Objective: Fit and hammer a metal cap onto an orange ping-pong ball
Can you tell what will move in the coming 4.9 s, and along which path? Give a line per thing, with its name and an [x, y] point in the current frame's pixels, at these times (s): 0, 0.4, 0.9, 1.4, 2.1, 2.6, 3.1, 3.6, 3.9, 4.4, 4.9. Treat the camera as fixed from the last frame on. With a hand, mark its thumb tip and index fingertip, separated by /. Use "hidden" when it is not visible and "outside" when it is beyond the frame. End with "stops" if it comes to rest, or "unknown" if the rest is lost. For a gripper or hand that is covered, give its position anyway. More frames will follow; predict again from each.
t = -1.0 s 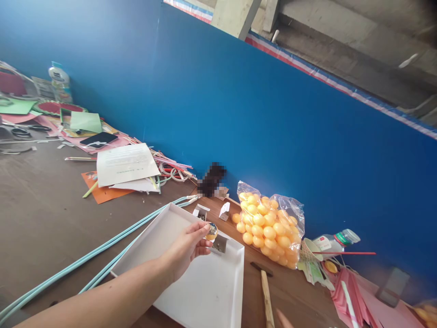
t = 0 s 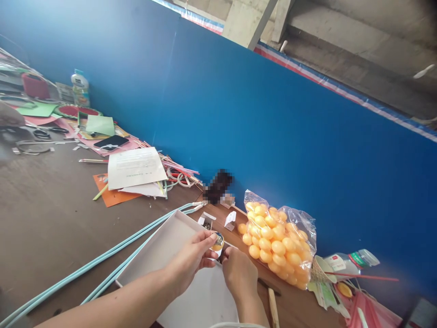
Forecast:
orange ping-pong ball with metal cap: [217, 241] [219, 242] [225, 247] [226, 250] [222, 241] [223, 242] [224, 246] [224, 245] [224, 245] [224, 247] [227, 249]
left hand: [218, 235]/[218, 238] [218, 236]/[221, 238] [222, 240]/[228, 243] [225, 247]/[231, 242] [220, 237]/[224, 228] [221, 240]/[225, 232] [222, 245]/[227, 235] [221, 241]/[226, 235] [221, 239]/[226, 233] [221, 240]/[227, 234] [223, 244]/[229, 239]
right hand: [230, 258]/[225, 263] [236, 254]/[233, 258] [241, 260]/[236, 264] [247, 254]/[242, 258] [248, 234]/[244, 240] [283, 246]/[280, 244] [317, 255]/[313, 252] [260, 240]/[256, 243] [247, 248]/[241, 245] [238, 255]/[234, 254] [237, 260]/[233, 260]

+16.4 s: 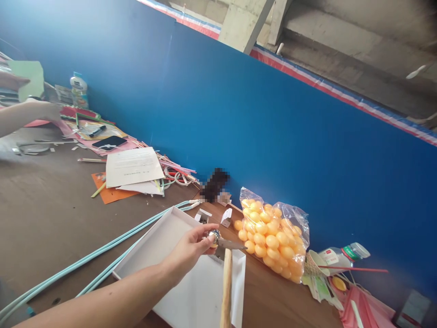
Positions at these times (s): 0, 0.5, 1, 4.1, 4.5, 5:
wooden-handled hammer: hidden hidden [229, 276] [256, 291] stops

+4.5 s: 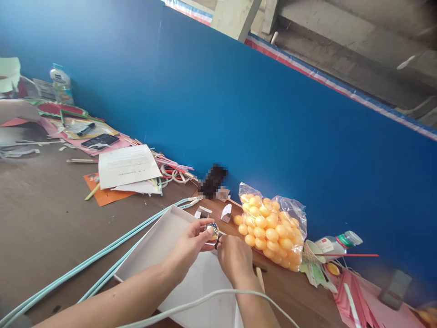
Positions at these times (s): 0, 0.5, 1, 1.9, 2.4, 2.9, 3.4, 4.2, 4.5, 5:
right hand: [223, 243]/[220, 250] [217, 236]/[214, 245] [215, 238]/[214, 243] [216, 237]/[214, 247] [217, 238]/[214, 247] [216, 238]/[213, 243] [215, 240]/[215, 244] [214, 237]/[212, 246] [214, 239]/[215, 247] [217, 240]/[217, 245]

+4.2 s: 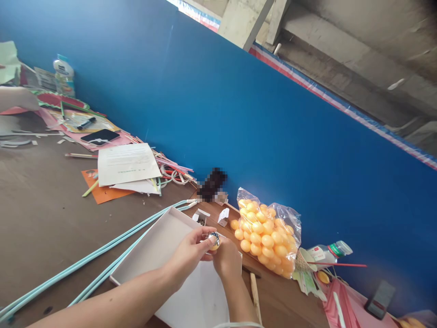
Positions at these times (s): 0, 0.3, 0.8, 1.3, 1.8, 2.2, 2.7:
right hand: [212, 240]/[209, 249] [211, 243]/[212, 251] [215, 243]/[214, 248] [227, 242]/[224, 247] [232, 245]/[231, 250] [233, 248]/[231, 245] [234, 250]/[231, 251]

